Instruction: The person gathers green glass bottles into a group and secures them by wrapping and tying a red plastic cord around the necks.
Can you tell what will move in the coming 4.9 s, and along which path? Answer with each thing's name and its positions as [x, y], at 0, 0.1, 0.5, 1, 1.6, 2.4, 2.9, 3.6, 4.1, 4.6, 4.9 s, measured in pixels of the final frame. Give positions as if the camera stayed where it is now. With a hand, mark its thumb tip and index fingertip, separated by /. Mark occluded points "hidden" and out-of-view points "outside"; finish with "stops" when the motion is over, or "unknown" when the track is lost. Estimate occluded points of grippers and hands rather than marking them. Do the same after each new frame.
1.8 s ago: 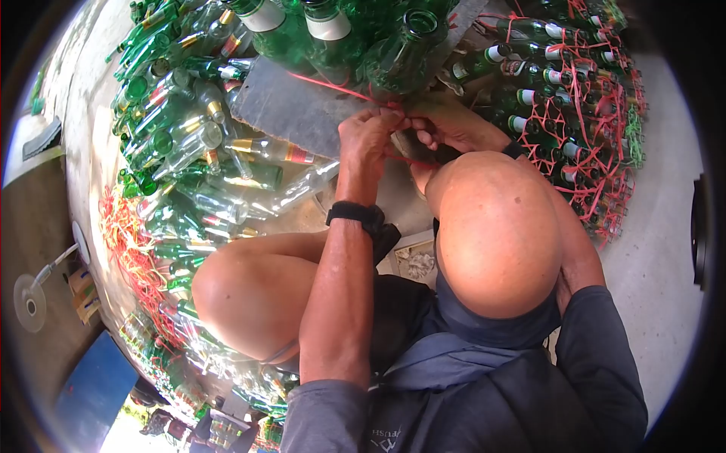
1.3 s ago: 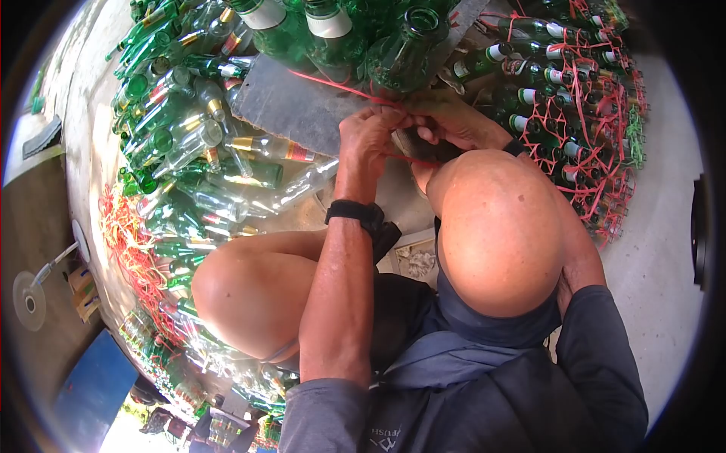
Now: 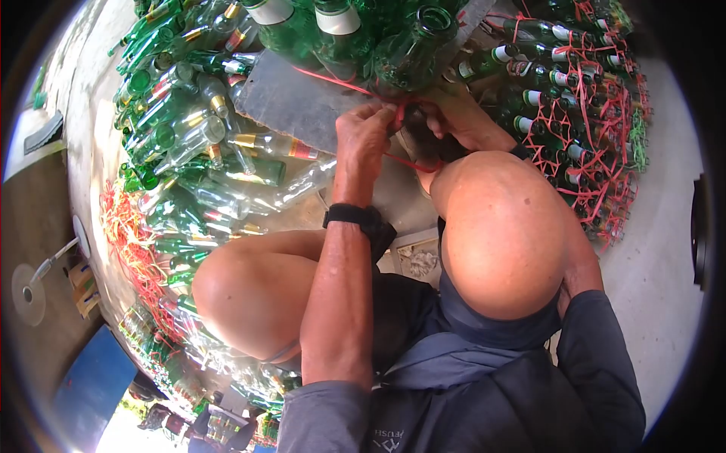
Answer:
green bottle with white neck label: [341, 44] [341, 44] [341, 44] [341, 44] [341, 44] [352, 18] [346, 23] [340, 31] [331, 36] [327, 39] [325, 38]
left hand: [390, 106]/[395, 111] [391, 108]/[396, 112] [394, 108]/[396, 120] [390, 109]/[395, 126] [331, 67]/[318, 68] [359, 10]/outside [345, 17]/[314, 8] [336, 32]/[310, 19] [328, 39]/[303, 23] stops
right hand: [417, 87]/[414, 97] [414, 92]/[413, 101] [411, 94]/[410, 106] [415, 91]/[413, 100] outside outside outside outside outside outside outside

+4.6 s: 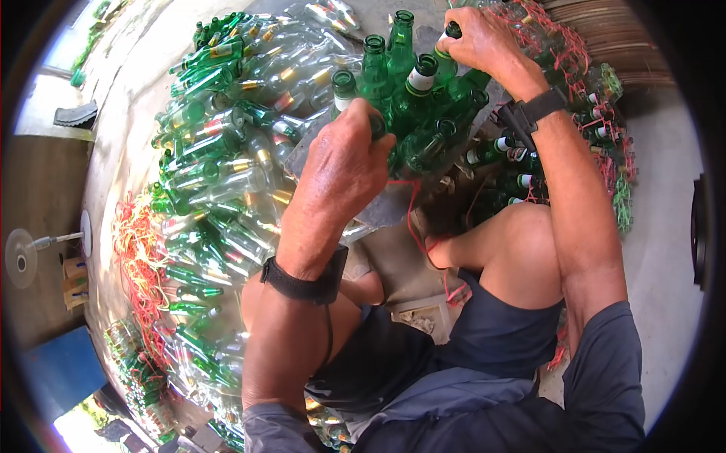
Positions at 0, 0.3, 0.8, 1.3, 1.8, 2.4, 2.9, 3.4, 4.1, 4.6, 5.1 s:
green bottle with gold-edged white neck label: [414, 99] [414, 99] [414, 99] [411, 104] [400, 114] [398, 112] [401, 112] [400, 109] [406, 106] stops
green bottle with white neck label: [444, 66] [444, 65] [453, 36] stops
left hand: [385, 139]/[373, 124] [385, 139]/[374, 123] [385, 142]/[374, 127] [386, 143]/[373, 127] [389, 143]/[375, 127] [407, 127]/[392, 73] [399, 119]/[393, 69] [403, 112]/[396, 69] [407, 100]/[408, 72] [404, 99]/[405, 73] [401, 105]/[405, 75]
right hand: [448, 40]/[454, 28] [454, 37]/[462, 34] [450, 21]/[462, 15] [408, 77]/[430, 65] [393, 91]/[413, 77] [409, 93]/[415, 73] [408, 84]/[417, 68] [404, 86]/[416, 71] [497, 56]/[498, 60] [504, 140]/[512, 129] [510, 142]/[517, 138]

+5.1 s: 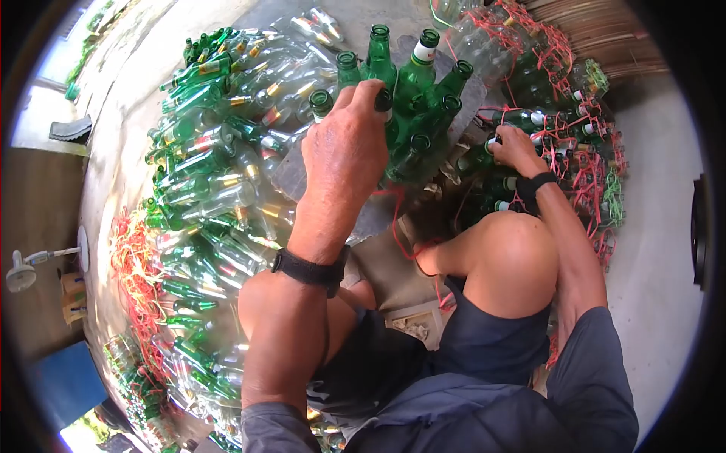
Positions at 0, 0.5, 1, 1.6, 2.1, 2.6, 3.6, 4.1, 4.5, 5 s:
red plastic cord: [399, 193] [399, 193] [399, 193] [399, 193] [399, 193] [399, 193] [399, 193] [399, 193] [399, 193] [396, 207]
green bottle with white and yellow labels: [476, 157] [575, 55] [471, 40] [414, 79] [402, 105] [402, 107] [404, 108] [401, 102] stops
left hand: [374, 117]/[377, 88] [371, 118]/[372, 88] [380, 118]/[374, 91] [379, 120]/[374, 93] [378, 119]/[376, 91] [379, 118]/[376, 92] [383, 113]/[375, 89] [384, 119]/[374, 90] [380, 118]/[364, 85] [387, 113]/[362, 78]
right hand: [493, 146]/[500, 141] [634, 49]/[627, 48] outside/[566, 6] [450, 20]/[464, 22] [412, 65]/[430, 56] [400, 78]/[412, 59] [402, 72]/[414, 60] [454, 102]/[460, 109] [411, 230]/[407, 218] [396, 231]/[400, 241]

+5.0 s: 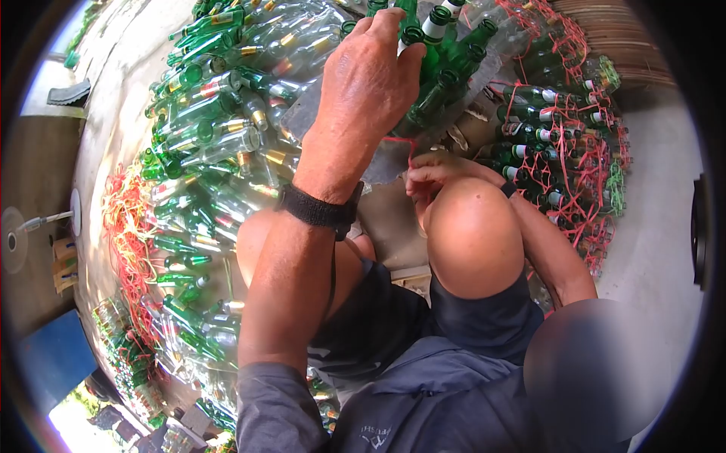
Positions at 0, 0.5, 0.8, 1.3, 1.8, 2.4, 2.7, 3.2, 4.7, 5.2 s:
red plastic cord: [411, 153] [429, 139] [439, 134] [450, 114] [442, 93] [433, 75] [435, 70] [436, 77] [433, 100] [423, 88]
green bottle with gold-edged white neck label: [410, 48] [407, 51] [401, 60] stops
left hand: [421, 45]/[399, 13] [410, 54]/[410, 37] [417, 97]/[419, 68] [447, 122]/[423, 73] [448, 103]/[428, 81] [446, 103]/[429, 79] [445, 102]/[428, 76] [445, 102]/[427, 76] [433, 116]/[418, 78] [436, 123]/[444, 105]
right hand: [410, 175]/[412, 188] [441, 139]/[452, 156] [452, 131]/[458, 140] [465, 104]/[483, 106] [451, 76]/[470, 75] [441, 56]/[462, 51] [445, 55]/[468, 52] [461, 71]/[475, 75] [444, 117]/[456, 115] [447, 112]/[458, 115]

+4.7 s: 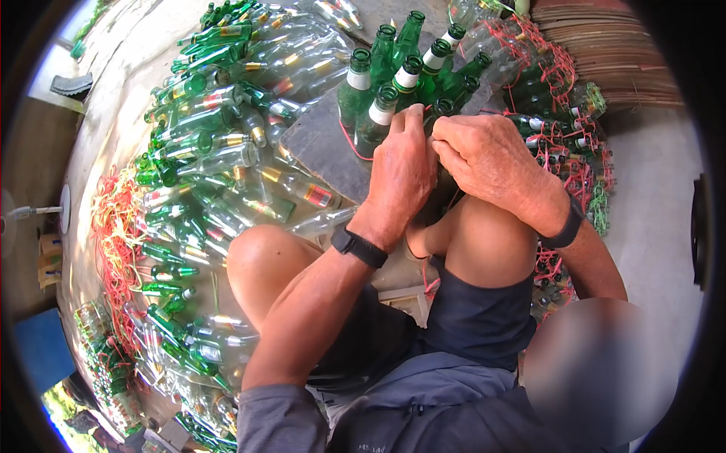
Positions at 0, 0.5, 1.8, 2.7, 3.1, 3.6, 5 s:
red plastic cord: [431, 127] [424, 116] [413, 48] [361, 45] stops
left hand: [429, 142]/[417, 106] [432, 148]/[440, 132] [395, 114]/[416, 125] [365, 107]/[391, 124] [367, 106]/[388, 122] stops
right hand: [441, 143]/[451, 141] [444, 138]/[454, 141] [507, 3]/[516, 15] [393, 10]/[402, 11] [394, 7]/[419, 13] [413, 11]/[442, 21] [459, 22]/[461, 31]

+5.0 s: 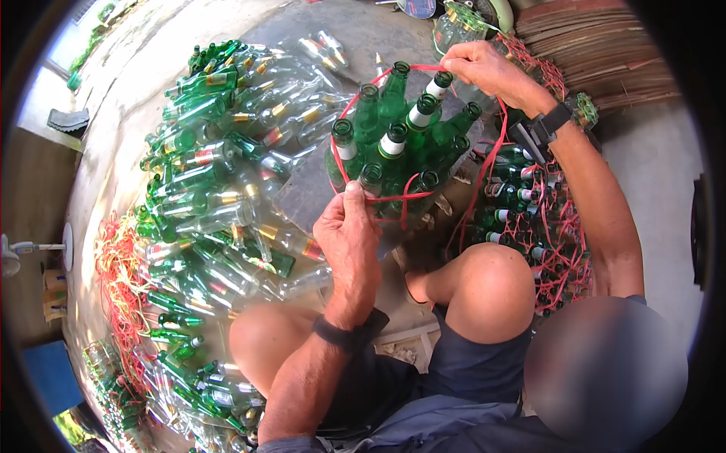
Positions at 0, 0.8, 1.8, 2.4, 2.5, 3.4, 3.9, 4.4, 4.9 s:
red plastic cord: [344, 113] [342, 117] [364, 185] [375, 182] [375, 181] [374, 179] [383, 177] stops
left hand: [353, 181]/[371, 200] [350, 180]/[371, 201] [390, 199]/[387, 198] [426, 189]/[406, 168] [425, 188]/[406, 168] [427, 186]/[410, 166] [438, 183]/[417, 161] [434, 183]/[418, 169] [434, 183]/[418, 169]
right hand: [445, 67]/[447, 76] [441, 81]/[441, 88] [465, 108]/[459, 107] [468, 130]/[472, 129] [470, 128]/[473, 126] [445, 162]/[461, 145] [448, 155]/[461, 143] [461, 164]/[469, 166] [459, 175]/[465, 174]

